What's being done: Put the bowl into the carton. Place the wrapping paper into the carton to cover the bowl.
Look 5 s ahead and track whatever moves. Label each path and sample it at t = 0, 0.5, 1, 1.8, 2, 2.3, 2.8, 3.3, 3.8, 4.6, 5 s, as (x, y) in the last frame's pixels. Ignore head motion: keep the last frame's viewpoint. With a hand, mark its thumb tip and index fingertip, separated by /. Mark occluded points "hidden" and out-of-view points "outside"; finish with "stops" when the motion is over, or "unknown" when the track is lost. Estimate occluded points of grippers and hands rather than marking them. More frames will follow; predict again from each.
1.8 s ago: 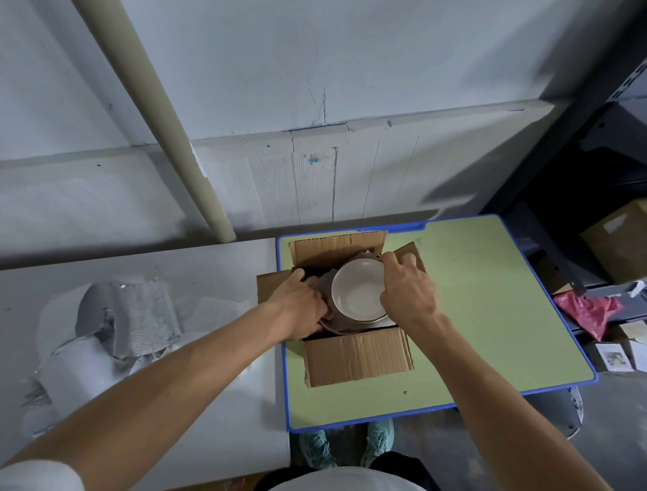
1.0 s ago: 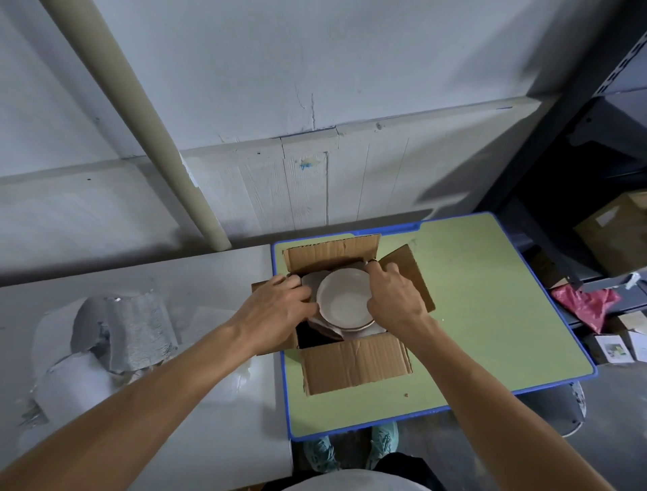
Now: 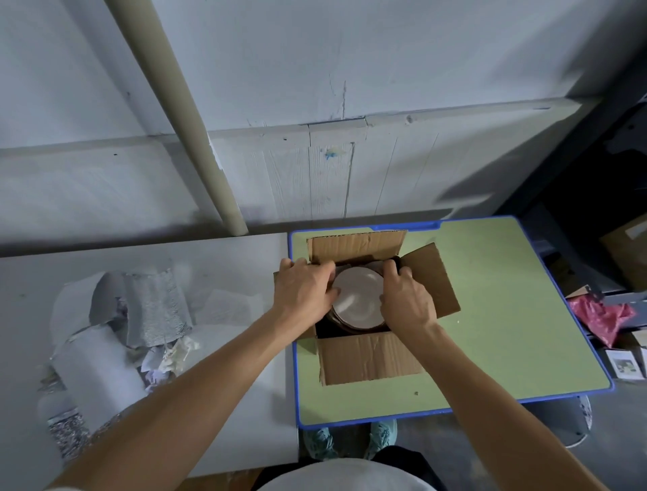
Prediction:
left hand: (342, 286)/(330, 278) (335, 287)/(342, 266) (335, 288)/(346, 263) (354, 316)/(336, 265) (354, 316)/(337, 264) (351, 317)/(338, 267) (340, 320)/(333, 282) (266, 351)/(250, 319) (163, 370)/(157, 347) (167, 335)/(169, 320) (182, 389)/(193, 357)
right hand: (388, 296)/(389, 273) (389, 283)/(392, 280) (391, 282)/(391, 274) (356, 325)/(374, 267) (356, 327)/(373, 266) (359, 327)/(376, 269) (357, 316)/(357, 282) (287, 327)/(273, 312) (202, 367)/(198, 339) (223, 347)/(230, 319) (228, 355)/(237, 329)

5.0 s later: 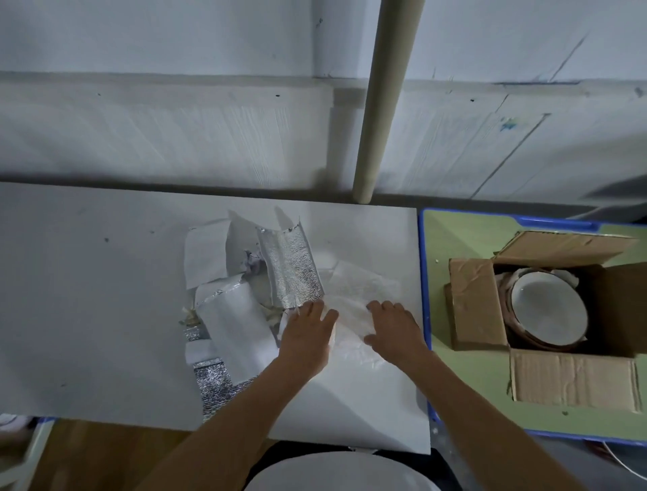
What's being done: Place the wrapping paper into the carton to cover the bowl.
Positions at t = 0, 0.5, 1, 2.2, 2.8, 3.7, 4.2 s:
white wrapping sheets: (352, 322) (370, 306) (368, 294) (409, 300) (516, 303) outside (578, 294)
left hand: (317, 358)/(327, 328) (328, 331)/(327, 322) (351, 286)/(325, 255) (388, 284)/(354, 224) (500, 322)/(495, 268) outside/(602, 257) (546, 336)/(528, 265)
right hand: (364, 334)/(370, 307) (402, 303)/(401, 285) (398, 295)/(400, 285) (439, 302)/(454, 255) (556, 294)/(566, 250) outside outside/(612, 259)

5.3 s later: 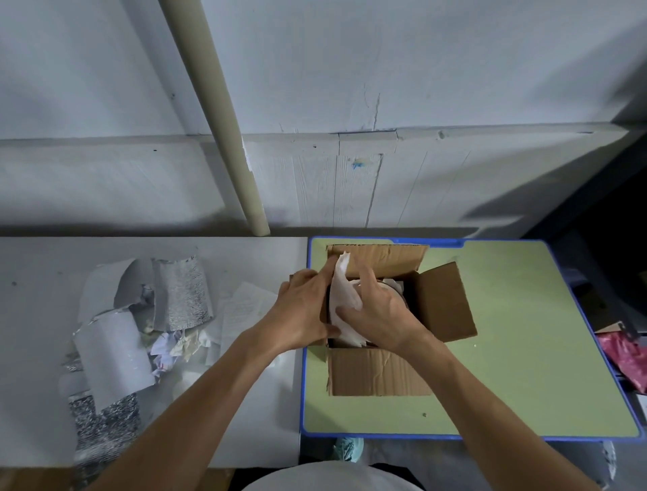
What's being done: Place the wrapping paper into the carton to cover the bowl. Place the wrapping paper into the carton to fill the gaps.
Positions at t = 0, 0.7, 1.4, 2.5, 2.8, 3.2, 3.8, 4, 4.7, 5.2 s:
white wrapping sheets: (345, 302) (337, 306) (339, 313) (339, 316) (339, 318) (338, 323) (336, 313) stops
translucent bubble wrap sheet: hidden hidden hidden hidden hidden hidden (260, 350) (260, 350) (265, 345) (272, 375)
left hand: (347, 331)/(340, 252) (332, 264)/(334, 261) (339, 282)/(336, 279) (346, 278)/(336, 287) (345, 278)/(340, 284) (344, 282)/(341, 283) (229, 327)/(231, 312) (219, 336)/(220, 317) (224, 352)/(231, 329) (231, 341)/(226, 324)
right hand: (341, 301)/(346, 264) (343, 339)/(342, 333) (341, 323)/(347, 328) (346, 324)/(348, 325) (343, 320)/(351, 322) (344, 320)/(357, 327) (250, 330)/(250, 318) (232, 350)/(241, 328) (278, 353)/(276, 320) (292, 382)/(287, 355)

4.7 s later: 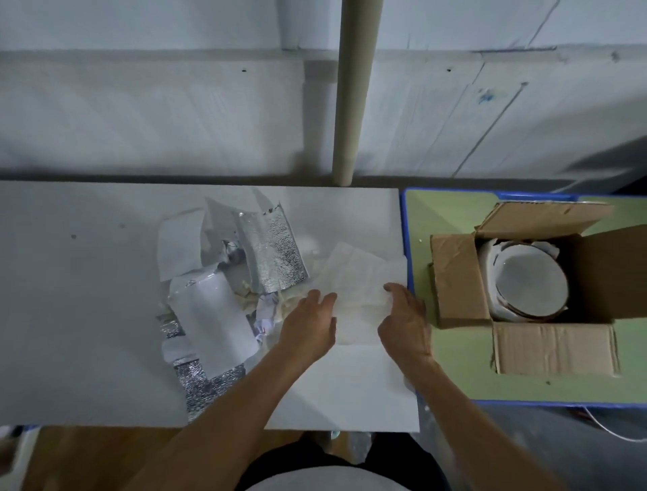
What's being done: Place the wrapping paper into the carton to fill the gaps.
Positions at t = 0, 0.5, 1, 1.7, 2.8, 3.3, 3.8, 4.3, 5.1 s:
pair of white bubble wrap sheets: (346, 271) (355, 278) (354, 276) (359, 286) (347, 248) (346, 274) (338, 267) (348, 275) (480, 278)
translucent bubble wrap sheet: (366, 309) (379, 340) (382, 353) (374, 368) (369, 356) stops
left hand: (334, 317)/(334, 293) (335, 305)/(327, 287) (334, 285)/(322, 288) (333, 302)/(324, 287) (327, 275)/(326, 257) (341, 299)/(340, 284) (263, 285)/(243, 234) (314, 262)/(318, 258) (481, 264)/(465, 269)
right hand: (399, 320)/(390, 285) (416, 352)/(404, 322) (426, 365)/(409, 336) (400, 352)/(391, 329) (368, 317)/(382, 292) (390, 296)/(383, 272) (404, 285)/(399, 283) (379, 283)/(393, 269) (530, 284)/(535, 276)

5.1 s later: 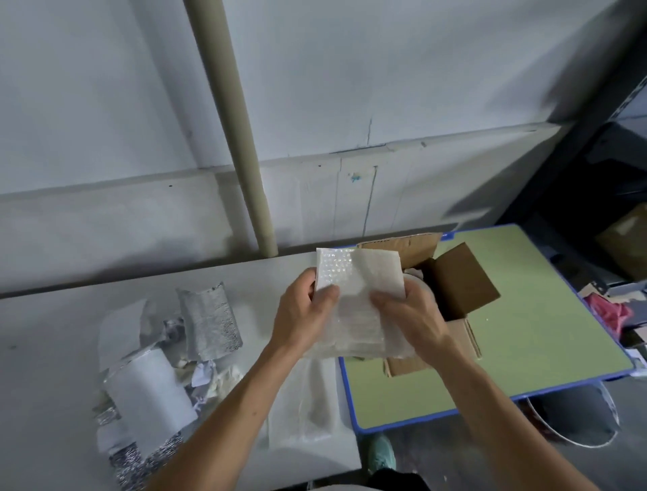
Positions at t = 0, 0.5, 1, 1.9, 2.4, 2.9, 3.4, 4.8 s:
pair of white bubble wrap sheets: (359, 302) (467, 283) (457, 279) (444, 286) (429, 283) (438, 284) (435, 287) (433, 285)
left hand: (335, 286)/(328, 292) (425, 279)/(420, 261) (459, 306)/(459, 292) (441, 299)/(446, 296) (407, 273)/(418, 239) (417, 263)/(432, 258) (415, 271)/(428, 268) (399, 294)/(410, 280)
right hand: (371, 293)/(375, 287) (502, 278)/(484, 271) (465, 261)/(462, 262) (448, 262)/(446, 263) (436, 283)/(431, 275) (453, 297)/(450, 296) (451, 302)/(445, 300) (446, 293)/(439, 292)

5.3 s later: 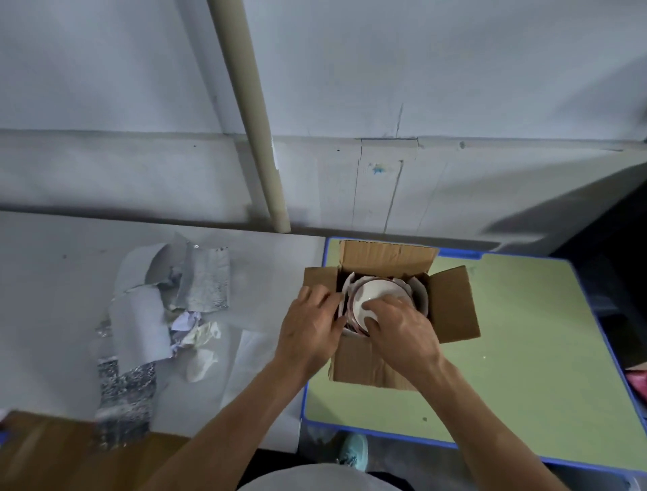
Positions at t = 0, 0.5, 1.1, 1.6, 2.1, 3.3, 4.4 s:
silver foil-backed foam sheet: (205, 277) (205, 277) (205, 277) (225, 290) (246, 293) (236, 280) (236, 293)
left hand: (344, 313)/(339, 302) (283, 293)/(284, 282) (182, 284)/(181, 263) (194, 284)/(202, 264) (231, 299)/(239, 297) (215, 278)/(220, 257) (226, 281)/(222, 290)
right hand: (373, 317)/(368, 313) (304, 291)/(298, 280) (224, 313)/(234, 295) (226, 286)/(238, 292) (243, 293)/(238, 293) (235, 277)/(234, 267) (227, 278)/(231, 287)

